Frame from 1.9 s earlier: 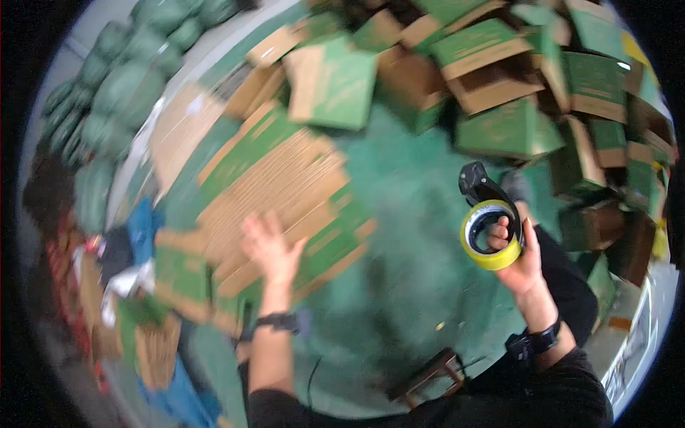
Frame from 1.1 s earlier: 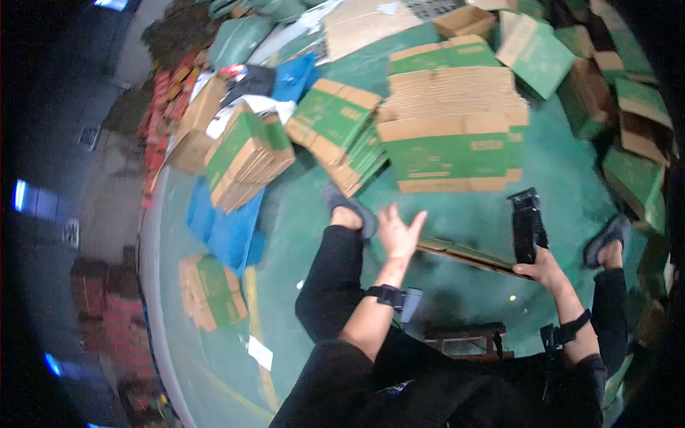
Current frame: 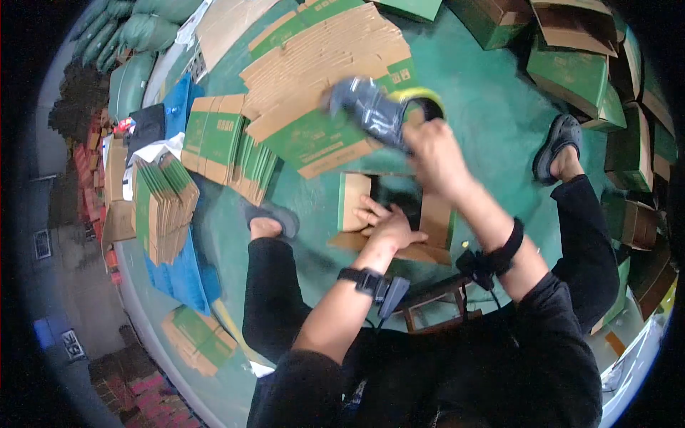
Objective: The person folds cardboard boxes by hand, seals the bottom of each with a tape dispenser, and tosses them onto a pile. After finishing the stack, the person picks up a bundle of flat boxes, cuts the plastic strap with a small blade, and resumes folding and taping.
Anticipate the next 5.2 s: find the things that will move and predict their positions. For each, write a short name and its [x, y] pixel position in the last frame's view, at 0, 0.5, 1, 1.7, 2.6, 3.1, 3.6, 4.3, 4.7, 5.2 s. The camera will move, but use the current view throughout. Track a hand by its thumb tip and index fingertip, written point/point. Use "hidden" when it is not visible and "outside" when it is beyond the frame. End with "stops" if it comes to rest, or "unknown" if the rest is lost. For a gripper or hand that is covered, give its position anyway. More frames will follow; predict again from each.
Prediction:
black tape dispenser with yellow tape roll: [383, 113] [420, 151] [416, 190] [316, 206] [485, 228] [668, 165] [596, 132] [443, 152] [452, 148] [403, 133]
green and brown cardboard box: [394, 217] [395, 215] [385, 209] [357, 219] [413, 212] hidden hidden hidden hidden hidden
green and brown cardboard box: [316, 126] [316, 126] [316, 126] [316, 126] [316, 126] [316, 126] [338, 101] [392, 208] [390, 193] [381, 214]
left hand: [426, 237]/[390, 203] [349, 192]/[329, 182] [401, 253]/[399, 222] [399, 237]/[392, 214] [366, 175]/[349, 181] unknown
right hand: [415, 156]/[411, 144] [420, 199]/[408, 178] [411, 209]/[394, 188] [288, 197]/[297, 182] [475, 213]/[477, 209] unknown

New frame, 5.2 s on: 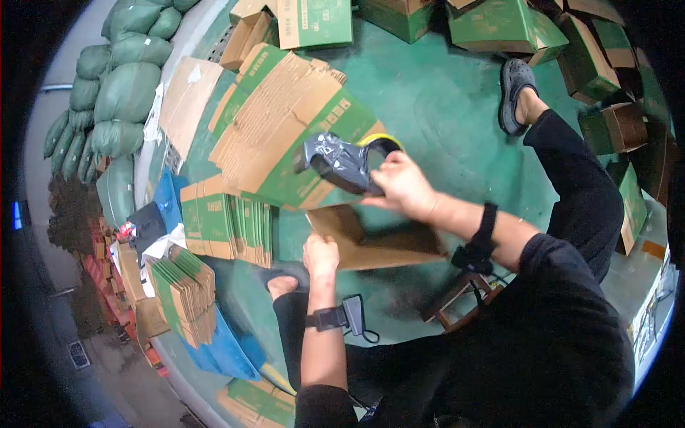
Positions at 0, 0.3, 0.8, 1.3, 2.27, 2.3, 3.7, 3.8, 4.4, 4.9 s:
black tape dispenser with yellow tape roll: [348, 163] [327, 217] [368, 198] [373, 222] [300, 257] [303, 255] [620, 69] [596, 83] [448, 84] [423, 168]
green and brown cardboard box: [375, 238] [383, 249] [377, 244] [389, 220] [421, 207] [422, 209] hidden hidden hidden hidden
green and brown cardboard box: [294, 152] [294, 152] [294, 152] [294, 152] [294, 152] [294, 152] [294, 152] [294, 152] [324, 157] [389, 224]
left hand: [334, 239]/[325, 238] [403, 245]/[365, 226] [332, 261]/[317, 252] [335, 228]/[314, 225] [387, 264]/[371, 243] [387, 263]/[370, 243] outside [321, 58]/[294, 45] [305, 174]/[281, 148] [379, 236]/[370, 226]
right hand: [370, 207]/[380, 185] [361, 214]/[353, 206] [395, 219]/[391, 200] [372, 231]/[356, 220] [291, 261]/[293, 248] [303, 261]/[302, 248] unknown

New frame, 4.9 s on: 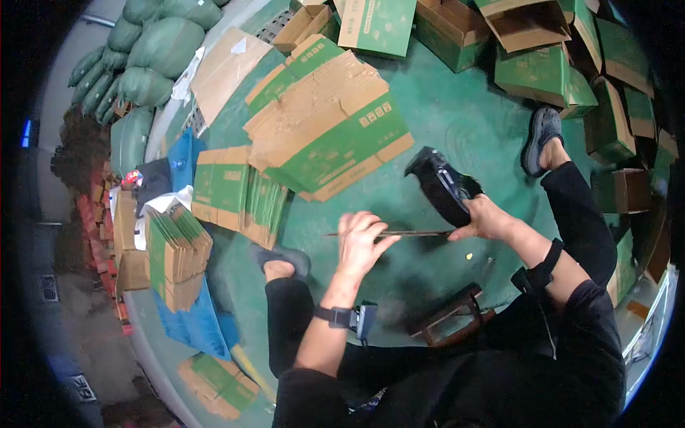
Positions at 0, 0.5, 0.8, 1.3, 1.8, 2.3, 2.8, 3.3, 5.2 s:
black tape dispenser with yellow tape roll: [443, 187] [451, 169] [441, 161] [365, 205] [411, 213] [394, 226] [400, 193] [359, 181] [569, 204]
green and brown cardboard box: [396, 233] [412, 234] [410, 238] [409, 248] [400, 247] [414, 229] [419, 227] [423, 220] [495, 116]
left hand: [391, 239]/[385, 228] [357, 249]/[341, 237] [365, 253]/[351, 236] [430, 232]/[404, 205] [361, 247]/[352, 239] [361, 219]/[348, 216] [366, 222]/[346, 218] [412, 259]/[405, 231] [518, 44]/[489, 7]
right hand: [452, 245]/[466, 216] [454, 222]/[468, 192] [444, 208]/[457, 191] [396, 207]/[387, 198] [426, 215]/[410, 200] [405, 232]/[392, 220] [410, 213]/[397, 201] [396, 211]/[378, 192] [568, 170]/[559, 174]

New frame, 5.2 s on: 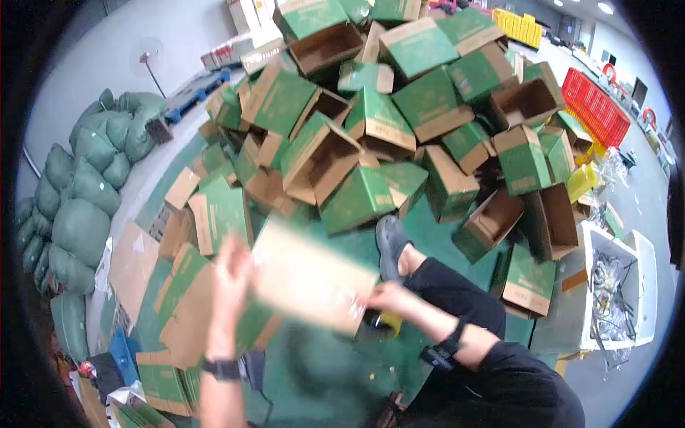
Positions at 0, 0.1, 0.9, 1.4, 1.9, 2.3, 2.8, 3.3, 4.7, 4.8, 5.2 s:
black tape dispenser with yellow tape roll: [382, 320] [402, 230] [289, 284] [284, 357] [286, 344] [250, 341] [246, 360] [277, 354] [246, 412] [238, 409] [319, 381]
green and brown cardboard box: [312, 276] [342, 102] hidden hidden hidden hidden hidden hidden hidden hidden hidden
green and brown cardboard box: [244, 321] [243, 323] [238, 336] [309, 386] [315, 374] [312, 366] [308, 369] [317, 381] [315, 380] [331, 359] [316, 377]
left hand: [248, 267]/[230, 240] [212, 150]/[202, 126] [215, 334]/[189, 316] [282, 398]/[279, 392] [249, 406]/[238, 402] [254, 396]/[245, 388] [324, 391]/[316, 386] [265, 406]/[250, 401] [292, 408]/[275, 396] [304, 408]/[284, 396] [279, 393]/[261, 391]
right hand: [359, 303]/[366, 301] [425, 218]/[412, 211] [305, 287]/[291, 290] [312, 386]/[307, 362] [308, 370]/[304, 348] [266, 364]/[259, 356] [264, 379]/[256, 371] [289, 381]/[277, 371] [228, 413]/[229, 404] [227, 411]/[228, 403] [340, 380]/[326, 373]

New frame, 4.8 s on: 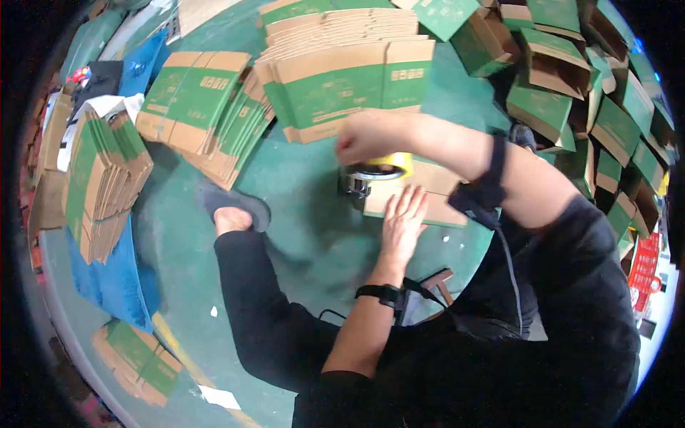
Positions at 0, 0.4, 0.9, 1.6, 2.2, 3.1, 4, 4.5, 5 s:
black tape dispenser with yellow tape roll: [372, 174] [498, 208] [480, 228] [622, 175] [570, 130] [481, 153] [437, 111] [453, 141] [441, 163]
green and brown cardboard box: [420, 193] [434, 192] [433, 196] hidden hidden hidden hidden hidden hidden
green and brown cardboard box: [353, 88] [353, 88] [353, 88] [353, 88] [361, 117] [390, 209] [372, 217] [391, 207] [400, 199]
left hand: [424, 226]/[426, 196] [422, 189]/[407, 171] [405, 155]/[380, 153] [450, 45]/[439, 15] [377, 122]/[382, 99] [373, 214]/[356, 196] [443, 232]/[404, 195] [387, 186]/[364, 167] [424, 226]/[424, 194]
right hand: [353, 166]/[354, 155] [520, 222]/[513, 205] [475, 198]/[462, 204] [634, 201]/[624, 178] [578, 156]/[560, 138] [480, 199]/[475, 177] [451, 159]/[454, 149] [443, 181]/[445, 166] [440, 186]/[436, 167]

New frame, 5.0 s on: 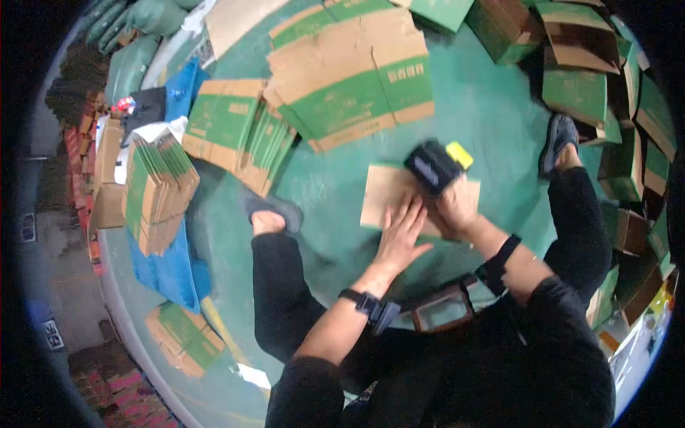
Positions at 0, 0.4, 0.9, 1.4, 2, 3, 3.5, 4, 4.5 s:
black tape dispenser with yellow tape roll: [437, 167] [339, 160] [348, 191] [521, 227] [518, 241] [598, 131] [465, 179] [464, 168] [456, 132]
green and brown cardboard box: [417, 201] [422, 201] [424, 201] [427, 202] [482, 164] hidden hidden hidden hidden
green and brown cardboard box: [355, 93] [355, 93] [355, 93] [355, 93] [355, 93] [371, 98] [399, 208] [399, 211] [410, 222]
left hand: [422, 232]/[419, 199] [421, 238]/[422, 209] [417, 236]/[420, 211] [407, 176]/[380, 160] [486, 113]/[457, 86] [369, 97]/[359, 58] [413, 215]/[414, 204] [356, 203]/[337, 190] [389, 228]/[367, 208]
right hand: [437, 190]/[430, 171] [342, 162]/[329, 141] [331, 182]/[335, 171] [540, 245]/[533, 227] [526, 202]/[521, 206] [616, 162]/[591, 143] [472, 228]/[486, 203] [472, 219]/[478, 192] [458, 183]/[471, 163]

